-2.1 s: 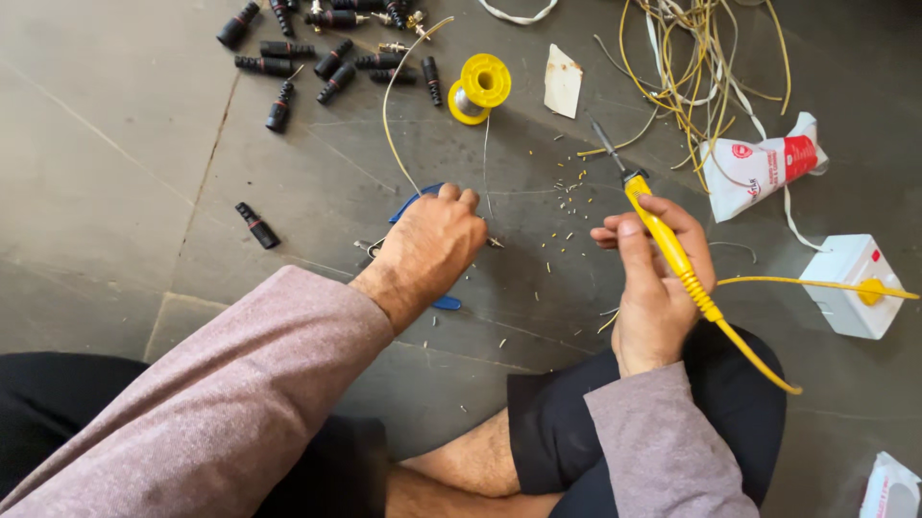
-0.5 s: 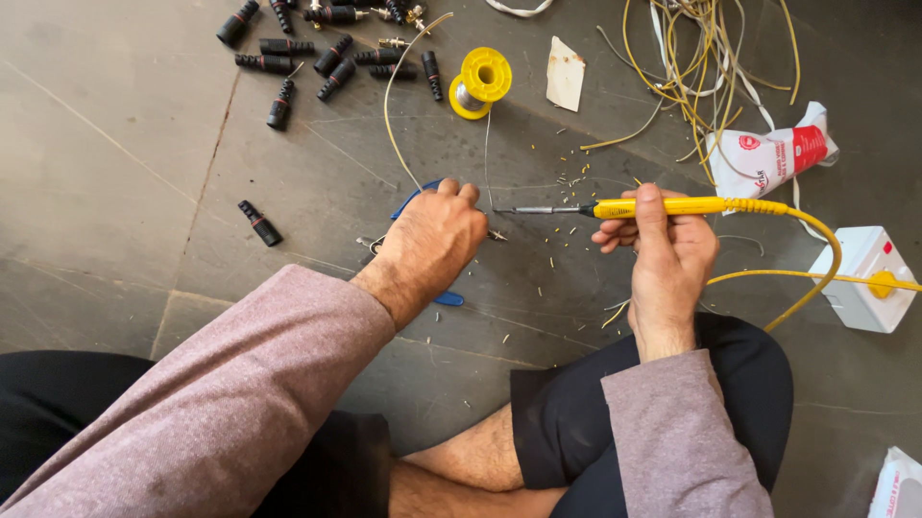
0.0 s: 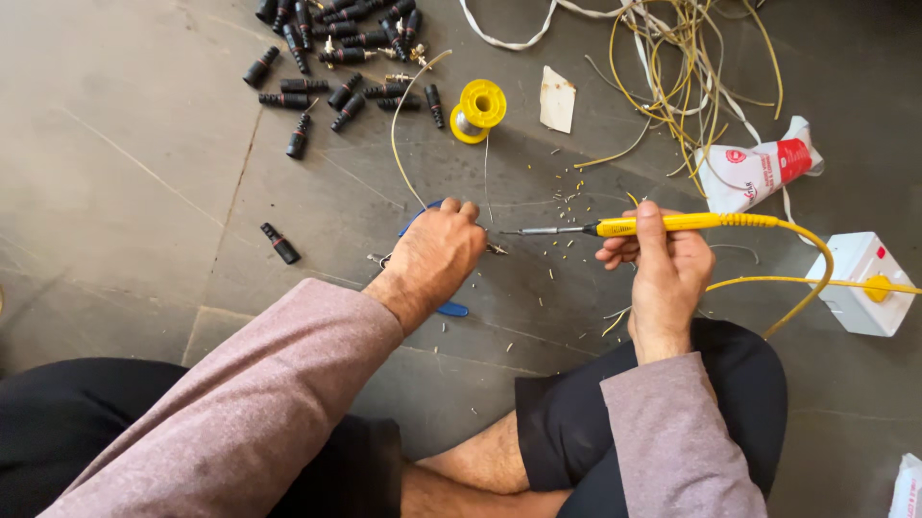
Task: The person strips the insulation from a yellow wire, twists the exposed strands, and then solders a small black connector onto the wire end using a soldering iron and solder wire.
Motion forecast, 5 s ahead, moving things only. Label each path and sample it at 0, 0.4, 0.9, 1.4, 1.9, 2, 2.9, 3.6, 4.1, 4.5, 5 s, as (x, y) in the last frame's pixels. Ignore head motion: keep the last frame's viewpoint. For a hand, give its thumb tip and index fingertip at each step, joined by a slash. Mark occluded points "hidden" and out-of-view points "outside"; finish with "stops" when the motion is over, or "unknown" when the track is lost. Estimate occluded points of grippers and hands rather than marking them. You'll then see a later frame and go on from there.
yellow soldering iron: (628, 226) (625, 229) (621, 228) (618, 275) (603, 271) (601, 270) (598, 270) (597, 270) (598, 270) (592, 270) (590, 272)
right hand: (650, 208)/(630, 217) (647, 210)/(627, 219) (644, 210)/(625, 220) (640, 266)/(622, 259) (619, 265)/(604, 259) (617, 264)/(603, 259) (611, 266)/(599, 258) (610, 267)/(598, 259) (611, 268)/(600, 258) (604, 269)/(595, 257) (598, 275)/(591, 260)

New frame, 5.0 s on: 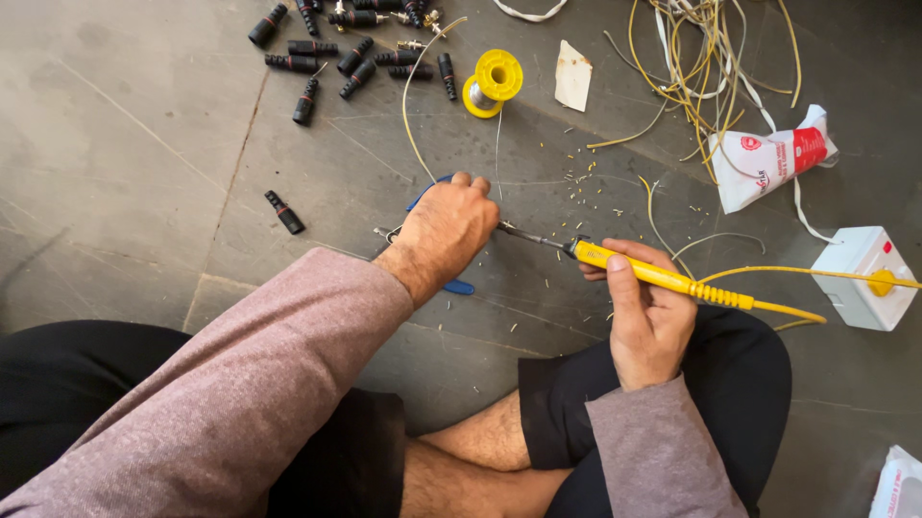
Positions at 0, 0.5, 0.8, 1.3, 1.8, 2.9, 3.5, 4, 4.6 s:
yellow soldering iron: (606, 258) (604, 259) (604, 258) (605, 258) (603, 258) (676, 249) (678, 248) stops
right hand: (615, 261)/(608, 244) (615, 260)/(608, 244) (614, 260)/(608, 245) (615, 259)/(608, 245) (616, 258)/(610, 243) (705, 254)/(692, 238) (705, 253)/(693, 239) (705, 251)/(693, 238) (716, 250)/(701, 235)

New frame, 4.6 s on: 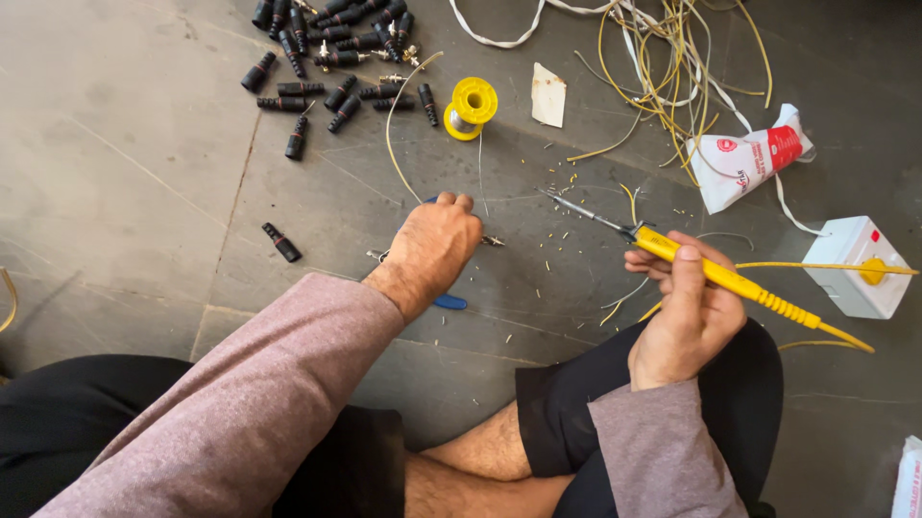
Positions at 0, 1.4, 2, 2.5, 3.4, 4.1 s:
yellow soldering iron: (664, 248) (720, 226) (694, 222) (702, 220) (697, 219) (672, 199)
short yellow wire with metal connector: (396, 167) (734, 205) (621, 106) (521, 7) (505, 6) outside
left hand: (457, 243)/(460, 238) (692, 293)/(683, 255) (606, 158)/(605, 92) (516, 42)/(523, 57) (507, 40)/(516, 53) outside/(444, 31)
right hand: (694, 249)/(680, 236) (739, 227)/(722, 212) (722, 226)/(705, 215) (728, 227)/(713, 213) (727, 223)/(708, 209) (699, 198)/(668, 193)

